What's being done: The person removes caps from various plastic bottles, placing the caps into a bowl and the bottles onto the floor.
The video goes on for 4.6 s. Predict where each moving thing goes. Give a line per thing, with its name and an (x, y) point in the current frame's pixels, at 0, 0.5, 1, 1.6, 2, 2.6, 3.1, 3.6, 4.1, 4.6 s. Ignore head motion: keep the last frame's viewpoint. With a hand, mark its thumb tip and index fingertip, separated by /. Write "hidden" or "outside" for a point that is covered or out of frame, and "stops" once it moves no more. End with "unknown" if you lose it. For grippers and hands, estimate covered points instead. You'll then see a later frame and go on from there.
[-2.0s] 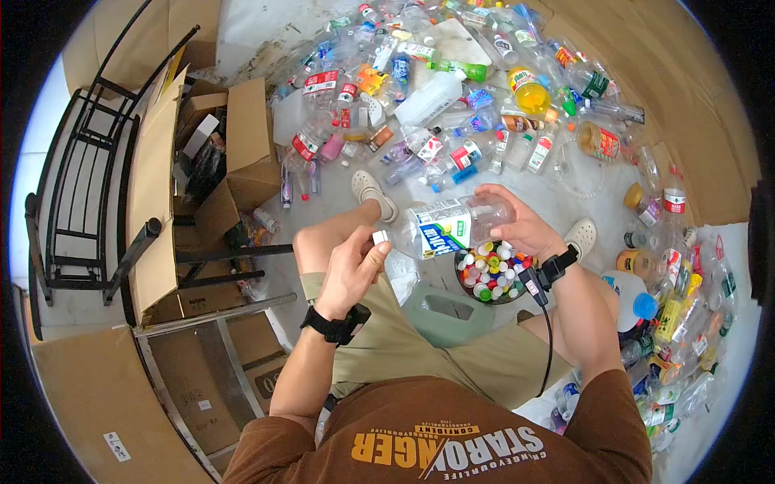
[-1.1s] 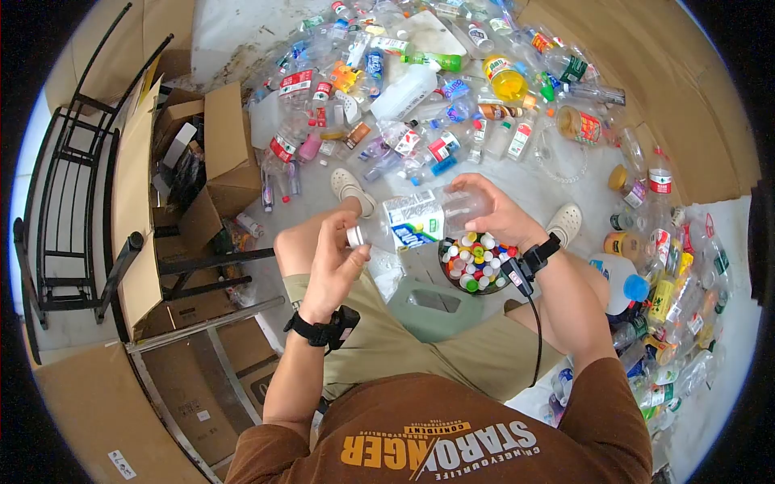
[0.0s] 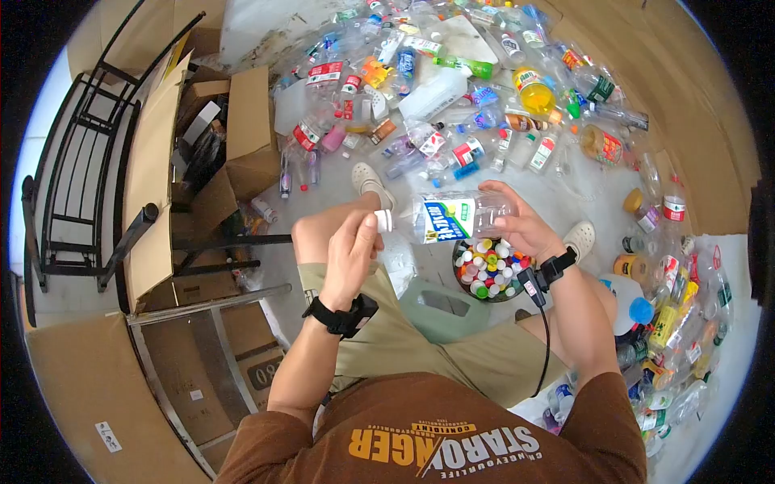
clear bottle with blue, green and white label: (451, 217) (450, 223) (444, 227) (448, 224) (448, 223) (447, 228) (435, 233) (437, 226) stops
white bottle cap: (383, 221) (386, 229) (386, 230) (388, 237) (383, 229) (378, 228) (373, 228) (368, 227) (380, 229) (372, 226)
left hand: (379, 228)/(378, 216) (392, 244)/(387, 224) (392, 246)/(388, 224) (392, 248)/(389, 226) (391, 239)/(387, 223) (386, 232)/(384, 218) (370, 224)/(375, 234) (379, 230)/(373, 231) (389, 238)/(383, 221) (381, 229)/(374, 227)
right hand: (498, 221)/(483, 186) (499, 216)/(478, 196) (495, 213)/(473, 198) (502, 200)/(478, 204) (501, 199)/(478, 191) (503, 196)/(468, 220) (484, 247)/(468, 204) (483, 248)/(470, 194) (496, 213)/(473, 205) (491, 240)/(477, 191)

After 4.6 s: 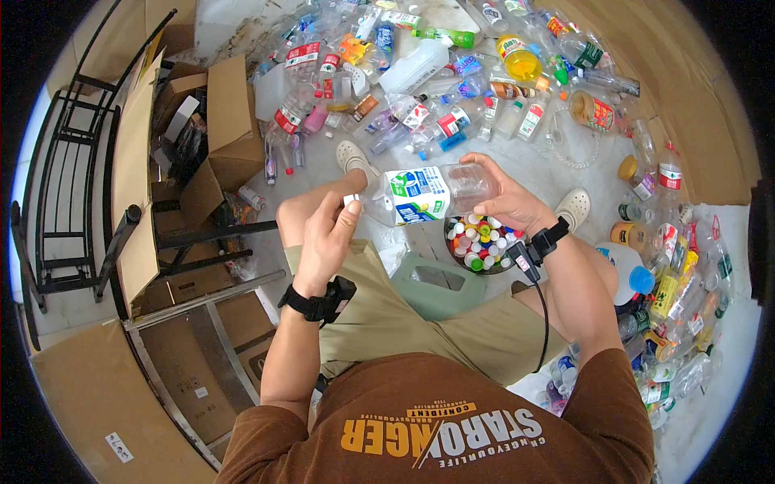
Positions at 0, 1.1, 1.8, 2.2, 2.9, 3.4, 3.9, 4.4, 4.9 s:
clear bottle with blue, green and white label: (425, 195) (428, 189) (428, 187) (430, 182) (446, 153) (442, 189) (419, 185) (397, 182) (397, 183)
white bottle cap: (351, 202) (355, 200) (352, 204) (347, 202) (338, 201) (297, 227) (298, 214) (303, 206) (305, 205)
left hand: (360, 205)/(354, 204) (366, 206)/(362, 187) (335, 190)/(356, 187) (313, 184)/(357, 180) (275, 192)/(338, 171) (253, 224)/(296, 207) (261, 213)/(299, 198) (267, 205)/(305, 191) (269, 203)/(309, 190)
right hand: (479, 209)/(461, 159) (479, 202)/(464, 156) (478, 200)/(461, 154) (485, 195)/(466, 150) (491, 178)/(482, 141) (466, 206)/(472, 179) (440, 200)/(448, 169) (418, 200)/(402, 169) (420, 200)/(406, 170)

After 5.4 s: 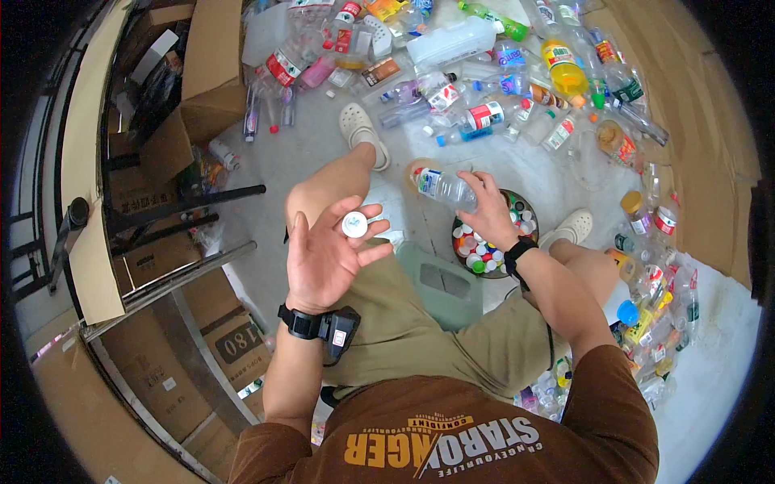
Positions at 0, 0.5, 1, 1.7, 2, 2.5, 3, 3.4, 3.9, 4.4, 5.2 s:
clear bottle with blue, green and white label: (443, 188) (445, 188) (510, 218) (499, 358) (517, 342) (604, 364) (568, 358) (515, 355) (561, 382) (601, 402) hidden
white bottle cap: (355, 224) (358, 227) (438, 277) (457, 322) (465, 340) (486, 275) hidden hidden hidden hidden hidden
left hand: (298, 212)/(359, 200) (302, 216)/(362, 203) (428, 282)/(459, 249) (479, 400)/(497, 328) (463, 343)/(489, 308) (492, 266)/(496, 268) (505, 373)/(525, 333) (469, 362)/(491, 323) (472, 338)/(499, 301) (461, 315)/(477, 285) (460, 317)/(473, 294)
right hand: (463, 213)/(462, 175) (466, 215)/(469, 176) (508, 284)/(564, 239) (465, 416)/(523, 363) (489, 404)/(536, 352) (571, 411)/(593, 374) (519, 402)/(563, 355) (517, 398)/(566, 353) (565, 407)/(581, 390) (596, 418)/(599, 420) (644, 378)/(645, 368)

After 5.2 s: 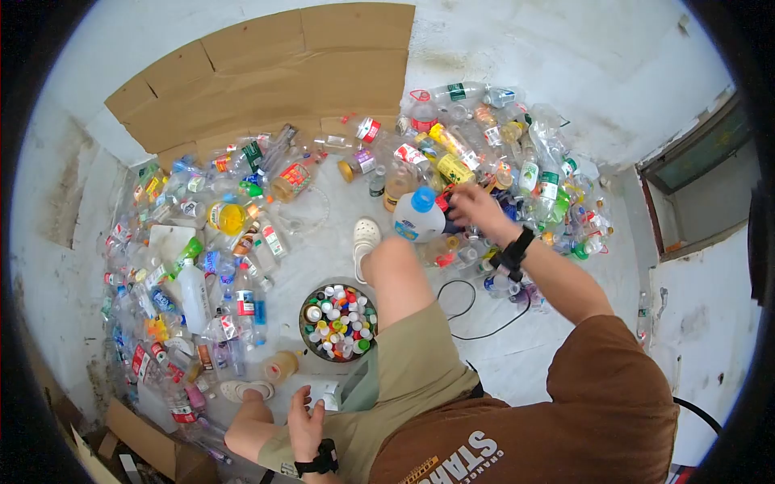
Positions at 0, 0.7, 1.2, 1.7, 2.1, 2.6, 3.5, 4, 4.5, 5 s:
bottle with purple and white label: (216, 341) (216, 341) (216, 341) (216, 341) (216, 334) (180, 350) (275, 361) (269, 363) (249, 374) (246, 371)
black bottle cap: (218, 311) (218, 311) (218, 311) (218, 311) (212, 315) (170, 320) (240, 367) (234, 374) (220, 406) hidden
left hand: (319, 405)/(308, 390) (298, 411)/(286, 399) (197, 413)/(193, 403) (219, 363)/(206, 357) (224, 350)/(212, 351) (194, 375)/(184, 373) (247, 372)/(235, 365) (236, 379)/(229, 366) (227, 412)/(221, 411) (213, 405)/(223, 419)
right hand: (456, 197)/(453, 192) (319, 318)/(310, 316) (219, 299)/(219, 303) (226, 287)/(228, 292) (229, 292)/(232, 295) (226, 313)/(228, 315) (296, 372)/(260, 369) (283, 371)/(256, 361) (244, 332)/(263, 353) (244, 329)/(264, 350)

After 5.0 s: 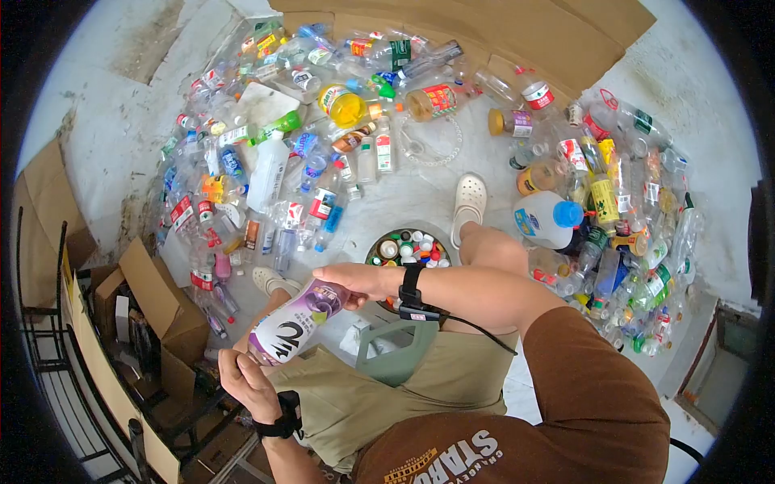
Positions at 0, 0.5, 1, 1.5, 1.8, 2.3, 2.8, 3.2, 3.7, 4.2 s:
bottle with purple and white label: (295, 323) (295, 317) (292, 308) (312, 322) (311, 315) (295, 297) (294, 323) (288, 315) (284, 308) (291, 307)
black bottle cap: hidden hidden hidden (249, 373) (247, 356) hidden hidden hidden (219, 353) (228, 354)
left hand: (240, 353)/(245, 365) (229, 342)/(235, 358) (223, 330)/(234, 348) (275, 369)/(246, 355) (258, 343)/(242, 345) (223, 313)/(235, 325) (223, 349)/(224, 360) (221, 341)/(229, 341) (233, 348)/(217, 329) (247, 354)/(232, 334)
right hand: (314, 271)/(326, 300) (319, 270)/(325, 286) (319, 269)/(317, 269) (318, 267)/(322, 307) (323, 267)/(328, 312) (325, 261)/(316, 282) (328, 278)/(312, 300) (314, 270)/(296, 277) (321, 269)/(302, 267) (323, 271)/(303, 265)

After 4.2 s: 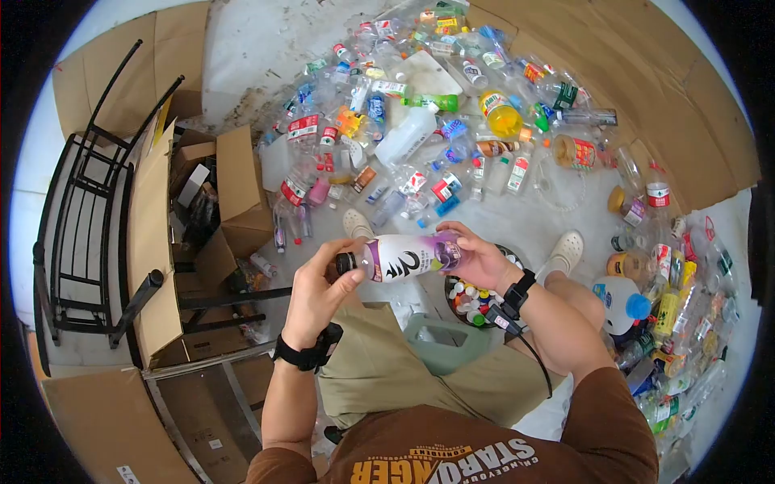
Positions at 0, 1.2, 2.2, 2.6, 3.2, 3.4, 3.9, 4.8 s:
bottle with purple and white label: (408, 255) (410, 255) (408, 302) (394, 373) (410, 362) (395, 380) (399, 390) (397, 392)
black bottle cap: (345, 263) (349, 261) (333, 297) (313, 356) (342, 341) (330, 358) (333, 367) (333, 369)
left hand: (361, 272)/(353, 248) (359, 274)/(354, 247) (330, 301)/(336, 281) (310, 360)/(312, 333) (335, 355)/(339, 334) (333, 366)/(335, 347) (339, 381)/(342, 363) (339, 384)/(337, 355)
right hand: (463, 240)/(442, 226) (464, 239)/(442, 227) (464, 319)/(464, 270) (483, 374)/(466, 351) (495, 366)/(466, 355) (454, 391)/(452, 367) (444, 417)/(457, 376) (448, 416)/(457, 376)

